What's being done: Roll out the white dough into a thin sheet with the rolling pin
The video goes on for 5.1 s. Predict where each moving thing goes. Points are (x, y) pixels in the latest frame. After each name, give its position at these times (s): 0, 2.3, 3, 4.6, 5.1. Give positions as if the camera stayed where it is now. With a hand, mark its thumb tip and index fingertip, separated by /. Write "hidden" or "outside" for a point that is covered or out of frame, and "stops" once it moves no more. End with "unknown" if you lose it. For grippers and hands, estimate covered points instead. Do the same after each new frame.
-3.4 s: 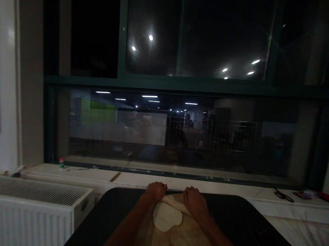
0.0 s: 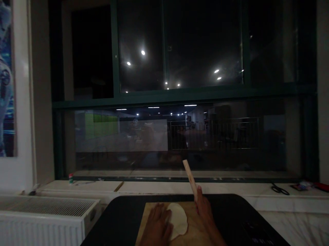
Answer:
wooden rolling pin: (193, 184) (177, 201) (174, 223) (182, 206) (181, 208)
left hand: (172, 223)/(173, 210) (171, 187)/(168, 191) (163, 219)/(166, 210) (175, 189)/(170, 193) (171, 194)/(169, 195)

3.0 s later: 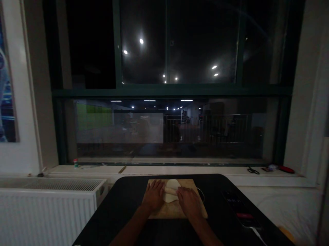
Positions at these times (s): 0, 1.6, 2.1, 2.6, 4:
wooden rolling pin: (171, 191) (177, 182) (176, 183) (175, 188) (174, 198)
left hand: (163, 189)/(165, 184) (172, 169)/(168, 174) (168, 173)/(166, 175) (166, 182)/(167, 181) (164, 199)/(165, 190)
right hand: (180, 192)/(178, 190) (184, 171)/(185, 173) (183, 173)/(184, 175) (183, 182)/(183, 182) (186, 189)/(185, 191)

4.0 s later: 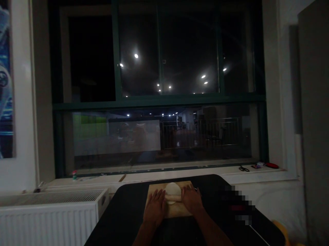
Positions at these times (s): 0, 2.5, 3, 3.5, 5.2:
wooden rolling pin: (173, 197) (173, 187) (171, 192) (170, 200) (172, 184)
left hand: (164, 199)/(165, 191) (164, 180)/(164, 177) (164, 189)/(165, 185) (162, 204)/(163, 195) (165, 174)/(165, 173)
right hand: (184, 189)/(183, 191) (176, 172)/(176, 171) (178, 183)/(178, 178) (180, 198)/(179, 192) (175, 168)/(175, 167)

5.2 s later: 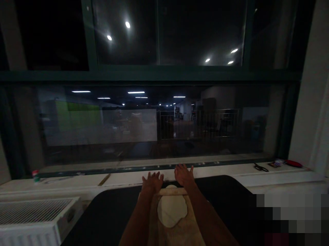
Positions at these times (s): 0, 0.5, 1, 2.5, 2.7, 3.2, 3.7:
wooden rolling pin: (172, 191) (172, 200) (172, 217) (170, 196) (169, 192) (170, 194) (171, 205)
left hand: (163, 178)/(162, 174) (163, 190)/(160, 183) (160, 219)/(159, 203) (163, 177)/(160, 174) (162, 171)/(160, 172) (162, 177)/(160, 180) (163, 194)/(162, 190)
right hand: (176, 169)/(176, 167) (178, 181)/(178, 177) (182, 208)/(183, 197) (175, 178)/(177, 172) (174, 173)/(175, 169) (175, 174)/(177, 170) (179, 189)/(179, 183)

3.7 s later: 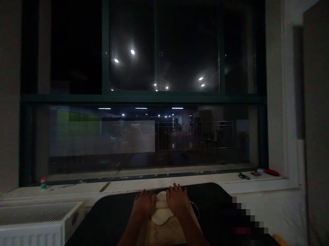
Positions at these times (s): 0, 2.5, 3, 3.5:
wooden rolling pin: (161, 204) (162, 194) (163, 198) (163, 204)
right hand: (168, 191)/(170, 187) (167, 182)/(169, 183) (172, 185)/(172, 188) (172, 196)/(173, 193)

